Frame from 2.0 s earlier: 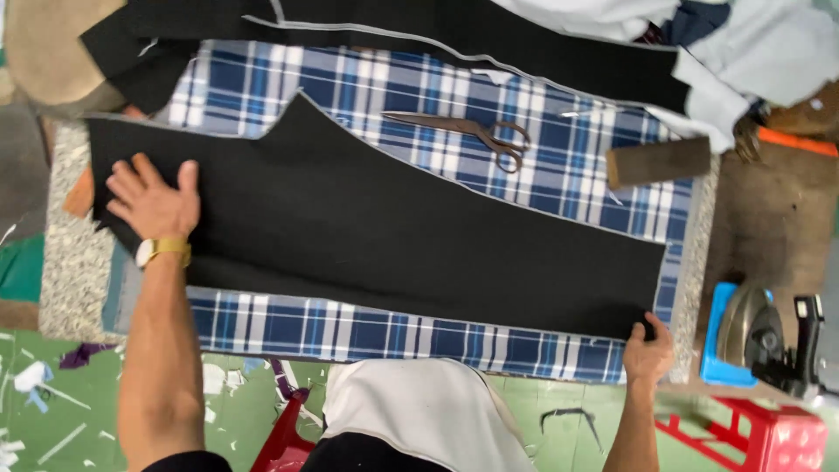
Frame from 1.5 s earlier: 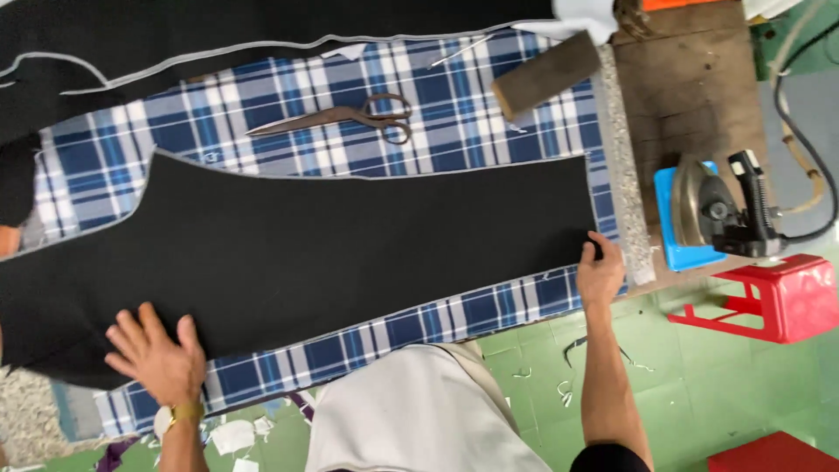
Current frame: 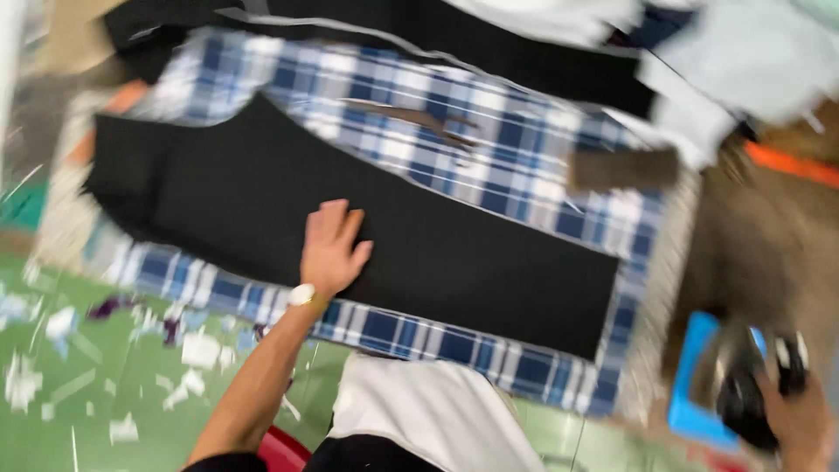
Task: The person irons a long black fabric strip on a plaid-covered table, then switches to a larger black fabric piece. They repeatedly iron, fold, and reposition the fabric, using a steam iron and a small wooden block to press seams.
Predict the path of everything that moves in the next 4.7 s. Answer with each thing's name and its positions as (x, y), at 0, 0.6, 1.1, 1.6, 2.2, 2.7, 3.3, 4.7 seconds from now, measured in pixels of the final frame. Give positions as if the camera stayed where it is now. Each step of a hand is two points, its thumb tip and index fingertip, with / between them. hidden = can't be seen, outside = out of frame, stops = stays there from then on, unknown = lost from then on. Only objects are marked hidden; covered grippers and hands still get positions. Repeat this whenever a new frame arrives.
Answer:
black trouser fabric panel: (334, 229) (297, 216) stops
steam iron: (747, 387) (617, 347) (503, 313) (267, 222) (267, 107) (360, 213) (614, 287) (271, 271)
left hand: (368, 241)/(359, 214) (180, 258)/(171, 251) (175, 259)/(156, 244) (141, 267)/(115, 257) (150, 240)/(126, 233) (148, 240)/(131, 231) (148, 235)/(134, 232) (151, 244)/(130, 232)

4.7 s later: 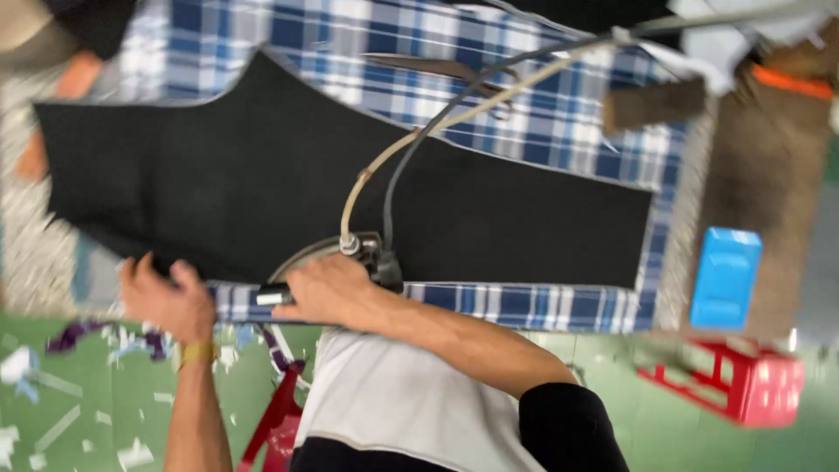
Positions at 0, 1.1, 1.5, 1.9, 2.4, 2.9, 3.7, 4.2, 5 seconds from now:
steam iron: (330, 269) (652, 265) (472, 239) (285, 131) (255, 88) (463, 197) (653, 229) (413, 231) (232, 230)
left hand: (177, 265)/(147, 256) (309, 215)/(290, 192) (303, 216)/(280, 193) (298, 214)/(272, 193) (292, 213)/(266, 192) (300, 217)/(278, 194) (302, 213)/(281, 192) (291, 219)/(271, 198) (166, 285)/(159, 274)
right hand: (268, 313)/(310, 299) (643, 235)/(660, 262) (435, 235)/(458, 229) (242, 115)/(292, 122) (217, 31)/(269, 56) (409, 177)/(436, 195) (660, 191)/(661, 220) (377, 224)/(410, 219) (169, 264)/(226, 245)

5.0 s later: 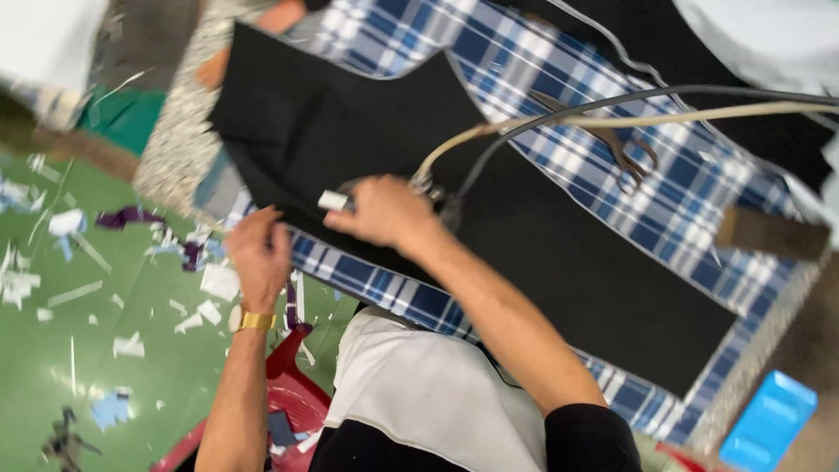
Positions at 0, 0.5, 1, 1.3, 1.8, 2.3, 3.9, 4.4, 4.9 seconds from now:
black trouser fabric panel: (439, 216) (439, 216) (439, 216) (439, 216) (439, 216) (439, 216) (612, 152) (486, 202) (486, 219)
steam iron: (387, 210) (528, 299) (705, 377) (703, 411) (785, 441) stops
left hand: (281, 225)/(280, 213) (435, 219)/(422, 190) (448, 223)/(427, 196) (431, 216)/(417, 188) (401, 222)/(396, 208) (392, 158)/(384, 134) (273, 74)/(296, 30) (319, 198)/(332, 198) (321, 179)/(326, 162)
right hand: (320, 216)/(360, 216) (538, 289)/(541, 302) (777, 366)/(763, 395) (769, 401)/(771, 438) outside/(837, 452) outside outside (678, 374)/(682, 361) (699, 383)/(708, 376)

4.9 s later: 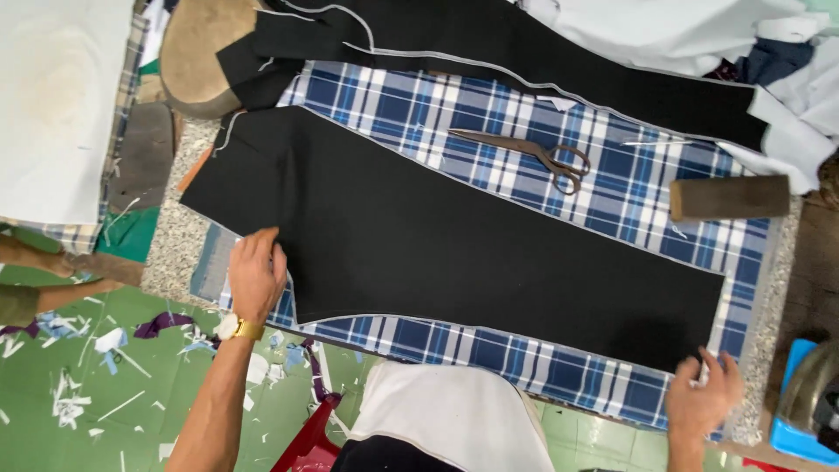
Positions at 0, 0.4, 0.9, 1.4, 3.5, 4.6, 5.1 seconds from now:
black trouser fabric panel: (433, 246) (415, 241) (407, 239) stops
steam iron: (815, 393) (815, 393) (815, 393) (815, 393) (805, 402) (397, 293) (681, 311)
left hand: (276, 246)/(278, 231) (376, 196)/(362, 162) (438, 258)/(432, 224) (450, 275)/(446, 244) (296, 302)/(271, 287) (305, 269)/(299, 256) (330, 272)/(318, 257)
right hand: (698, 360)/(705, 351) (630, 306)/(662, 292) (515, 306)/(535, 278) (775, 448)/(811, 441) (814, 386)/(838, 374) (344, 302)/(365, 291) (699, 263)/(718, 286)

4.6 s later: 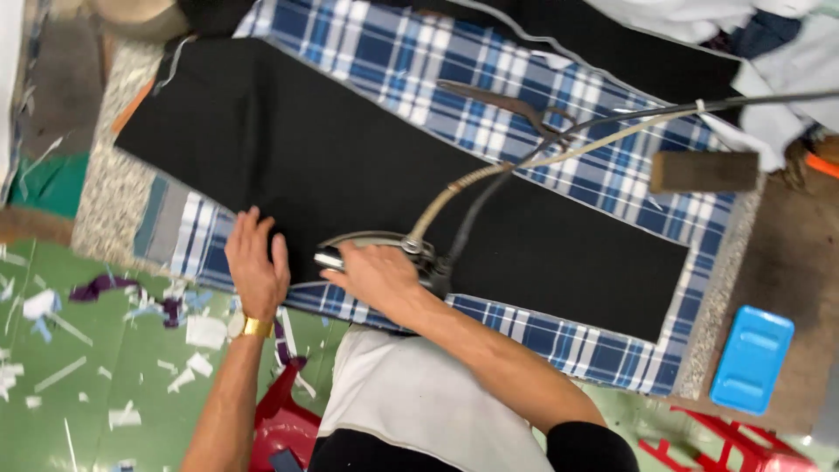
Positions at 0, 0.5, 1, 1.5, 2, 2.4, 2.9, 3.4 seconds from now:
steam iron: (380, 262) (660, 282) (582, 274) (359, 162) (358, 118) (514, 205) (702, 287) (611, 274)
left hand: (279, 236)/(272, 220) (306, 239)/(293, 222) (298, 240)/(286, 225) (299, 240)/(285, 224) (300, 237)/(287, 221) stops
right hand: (327, 274)/(350, 262) (680, 238)/(692, 260) (568, 245)/(585, 241) (302, 150)/(327, 141) (297, 73)/(328, 91) (480, 169)/(491, 182) (720, 241)/(722, 264) (583, 254)/(591, 249)

